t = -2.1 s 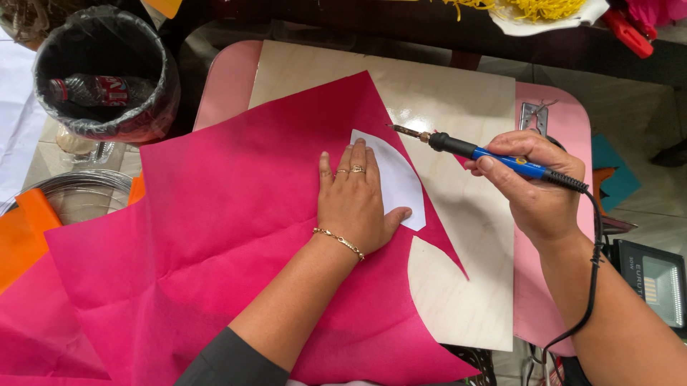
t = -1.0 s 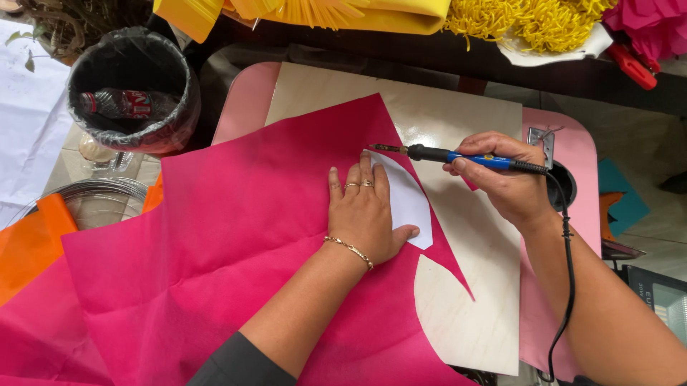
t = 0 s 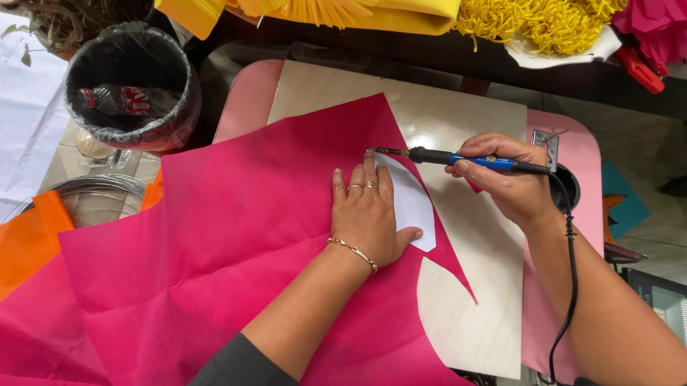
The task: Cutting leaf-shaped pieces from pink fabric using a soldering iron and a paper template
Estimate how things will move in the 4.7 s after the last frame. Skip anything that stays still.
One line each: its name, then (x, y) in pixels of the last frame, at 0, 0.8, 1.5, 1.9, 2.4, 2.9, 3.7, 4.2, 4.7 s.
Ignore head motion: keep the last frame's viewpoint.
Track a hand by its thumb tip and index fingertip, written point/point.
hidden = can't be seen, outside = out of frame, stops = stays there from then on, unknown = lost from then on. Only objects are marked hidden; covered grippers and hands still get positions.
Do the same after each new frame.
blue and black soldering iron: (462, 160) (471, 164) (478, 169) (484, 173) (491, 182) (498, 190) (498, 191) (482, 174) (466, 165)
right hand: (453, 168)/(463, 159) (461, 174)/(472, 162) (467, 178)/(477, 166) (472, 184)/(482, 171) (482, 191)/(491, 178) (487, 200)/(497, 186) (486, 200)/(497, 185) (468, 185)/(478, 172) (457, 171)/(465, 159)

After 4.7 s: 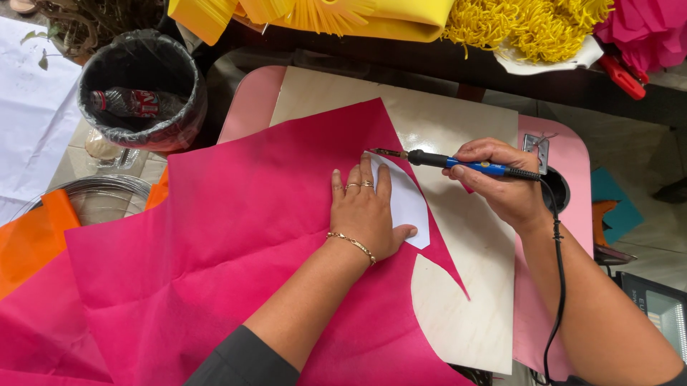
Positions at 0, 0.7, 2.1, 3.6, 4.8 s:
blue and black soldering iron: (458, 164) (459, 164) (489, 200) (493, 228) (495, 247)
left hand: (414, 231)/(381, 169) (415, 231)/(381, 168) (415, 231)/(382, 169) (413, 231)/(399, 176) (412, 230)/(412, 190)
right hand: (450, 170)/(457, 158) (451, 172)/(459, 160) (479, 208)/(487, 195) (483, 238)/(490, 226) (487, 252)/(493, 243)

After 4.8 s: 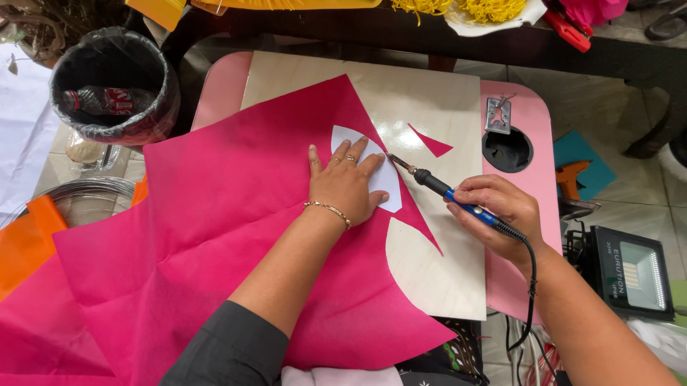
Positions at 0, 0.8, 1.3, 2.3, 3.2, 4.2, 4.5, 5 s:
blue and black soldering iron: (455, 197) (452, 211) (450, 221) (450, 235) (449, 243) (442, 246) (437, 249) (436, 257)
left hand: (383, 195)/(381, 157) (386, 195)/(381, 158) (385, 196)/(380, 159) (386, 197)/(385, 166) stops
right hand: (449, 204)/(453, 194) (450, 220)/(451, 214) (449, 232)/(450, 228) (448, 245)/(449, 243) (447, 254)/(449, 252) (436, 250)/(437, 252) (433, 256)/(434, 258) (432, 264)/(433, 267)

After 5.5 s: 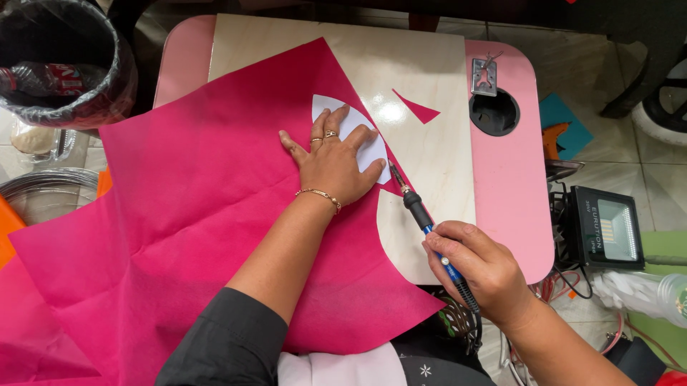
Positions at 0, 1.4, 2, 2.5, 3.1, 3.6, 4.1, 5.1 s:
blue and black soldering iron: (433, 235) (433, 259) (433, 268) (478, 276) (443, 262) (430, 266) (424, 269) (426, 280)
right hand: (430, 243)/(431, 238) (429, 267)/(432, 264) (433, 277)/(434, 274) (470, 293)/(479, 280) (436, 268)/(450, 269) (422, 271)/(433, 275) (417, 273)/(426, 277) (418, 282)/(428, 286)

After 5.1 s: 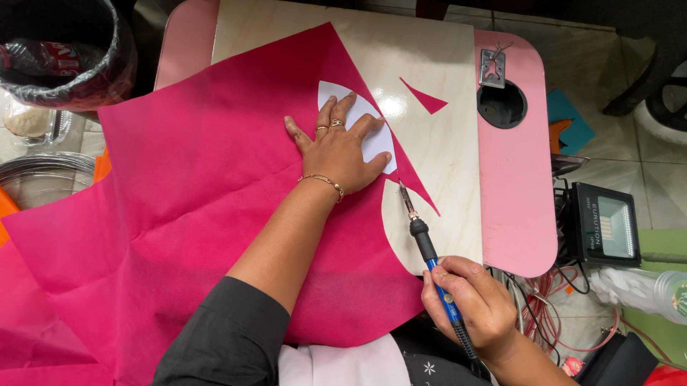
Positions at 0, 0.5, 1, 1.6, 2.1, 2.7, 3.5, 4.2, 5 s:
blue and black soldering iron: (435, 268) (452, 280) (524, 156) (483, 126) (477, 127) (475, 127) (479, 125) stops
right hand: (426, 271)/(437, 275) (443, 286)/(456, 286) (547, 139)/(542, 152) (487, 110)/(495, 119) (483, 112)/(488, 122) (479, 111)/(487, 122) (484, 109)/(489, 121) (483, 107)/(494, 121) (483, 106)/(497, 119)

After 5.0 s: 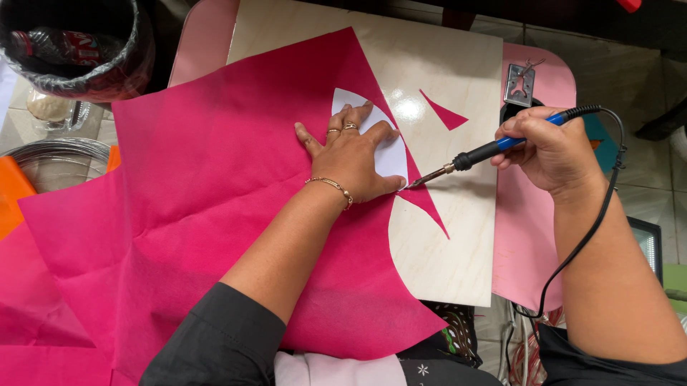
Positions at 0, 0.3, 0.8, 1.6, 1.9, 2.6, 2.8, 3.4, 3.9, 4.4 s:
blue and black soldering iron: (501, 145) (504, 145) (504, 143) (592, 152) (624, 185) (543, 108) (533, 112) (527, 121) stops
right hand: (506, 128)/(520, 144) (509, 127)/(522, 142) (510, 126)/(520, 141) (627, 135)/(616, 154) (599, 192)/(621, 189) (542, 128)/(533, 127) (540, 140)/(521, 130) (405, 221)/(405, 194) (407, 211)/(414, 200) (418, 178)/(424, 162)

